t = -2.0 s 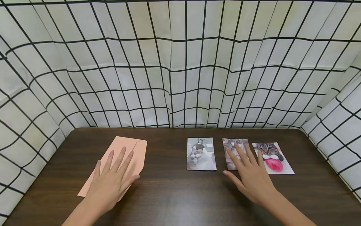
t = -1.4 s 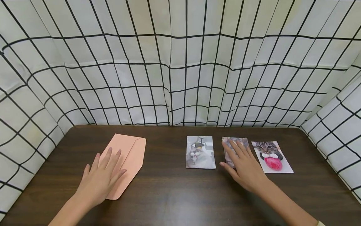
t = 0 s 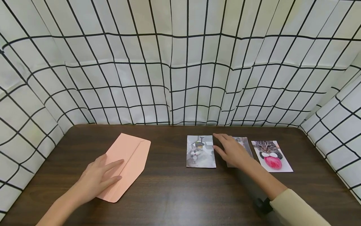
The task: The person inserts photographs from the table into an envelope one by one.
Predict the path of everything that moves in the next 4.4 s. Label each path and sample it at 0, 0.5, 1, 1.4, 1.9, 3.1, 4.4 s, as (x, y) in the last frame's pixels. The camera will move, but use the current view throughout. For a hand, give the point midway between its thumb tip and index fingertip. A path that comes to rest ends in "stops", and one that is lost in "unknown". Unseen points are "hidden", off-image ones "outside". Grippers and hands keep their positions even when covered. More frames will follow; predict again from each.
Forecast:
pink envelope: (121, 166) (123, 168) (126, 169) (130, 169) (130, 166) (134, 161) (146, 150)
left hand: (116, 169) (114, 168) (116, 170) (118, 169) (119, 169) (121, 164) (134, 153)
right hand: (207, 140) (205, 137) (204, 136) (203, 136) (203, 137) (206, 135) (211, 134)

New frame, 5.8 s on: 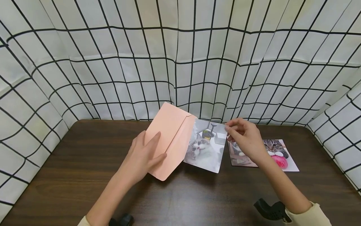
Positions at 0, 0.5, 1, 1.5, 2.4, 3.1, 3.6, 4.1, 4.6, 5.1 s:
pink envelope: (168, 141) (174, 137) (176, 135) (178, 133) (181, 134) (185, 135) (187, 137) (189, 138) (190, 138) (193, 140)
pale grey cat photo: (206, 146) (203, 144) (199, 144) (196, 148) (194, 150) (192, 151) (191, 153) stops
left hand: (156, 143) (163, 141) (165, 140) (167, 141) (169, 142) (172, 143) (174, 144) (175, 144) (176, 144) (178, 146)
right hand: (219, 128) (216, 128) (213, 129) (210, 131) (206, 134) (203, 137) (200, 139) stops

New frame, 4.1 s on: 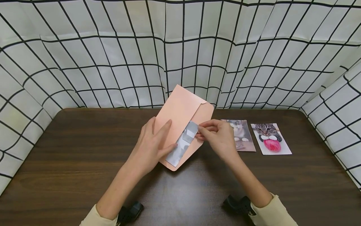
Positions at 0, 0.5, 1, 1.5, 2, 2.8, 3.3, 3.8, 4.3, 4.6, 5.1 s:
pink envelope: (181, 126) (182, 126) (185, 128) (187, 129) (187, 130) (182, 131) (179, 134) (178, 133) (175, 131) stops
pale grey cat photo: (183, 143) (184, 142) (184, 143) (185, 142) (186, 142) (182, 143) (178, 144) (177, 144) (175, 141) stops
left hand: (167, 133) (168, 134) (170, 135) (171, 136) (172, 137) (167, 139) (164, 139) (161, 139) (159, 136) stops
right hand: (191, 128) (192, 127) (191, 127) (191, 126) (191, 126) (197, 119) (208, 113) (216, 110) (220, 111) (223, 110) (228, 110)

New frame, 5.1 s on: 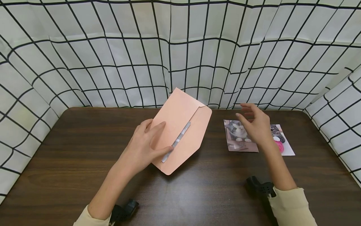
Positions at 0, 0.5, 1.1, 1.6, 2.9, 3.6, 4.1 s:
mauve-toned cat photo: (240, 136) (240, 136) (240, 136) (240, 136) (239, 136) (236, 137) (233, 139)
right hand: (231, 110) (235, 110) (239, 112) (241, 114) (240, 125) (239, 123) (236, 122)

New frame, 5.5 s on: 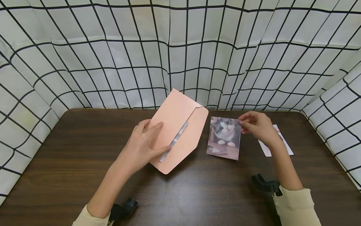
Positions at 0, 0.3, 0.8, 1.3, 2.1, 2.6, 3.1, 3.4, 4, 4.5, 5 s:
mauve-toned cat photo: (224, 138) (223, 137) (222, 137) (221, 137) (220, 138) (219, 139) (215, 142) (213, 144) (209, 147) (206, 150) (203, 151)
right hand: (231, 122) (231, 122) (231, 121) (231, 121) (230, 121) (229, 121) (225, 123) (222, 124) (217, 126) (214, 129) (211, 130)

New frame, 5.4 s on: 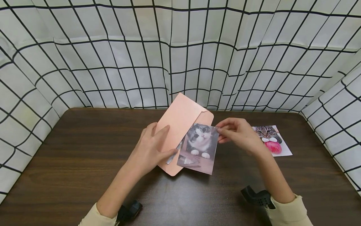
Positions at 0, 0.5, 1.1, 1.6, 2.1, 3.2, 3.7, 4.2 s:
pink envelope: (180, 131) (180, 131) (180, 131) (181, 131) (182, 131) (185, 132) (186, 133) (188, 134)
pale grey cat photo: (174, 155) (169, 161) (169, 162) (169, 162) (170, 162) hidden hidden hidden
mauve-toned cat photo: (199, 148) (195, 147) (194, 147) (192, 146) (191, 146) stops
right hand: (209, 130) (208, 130) (206, 131) (205, 131) (203, 131) (200, 131) (198, 132) (197, 132)

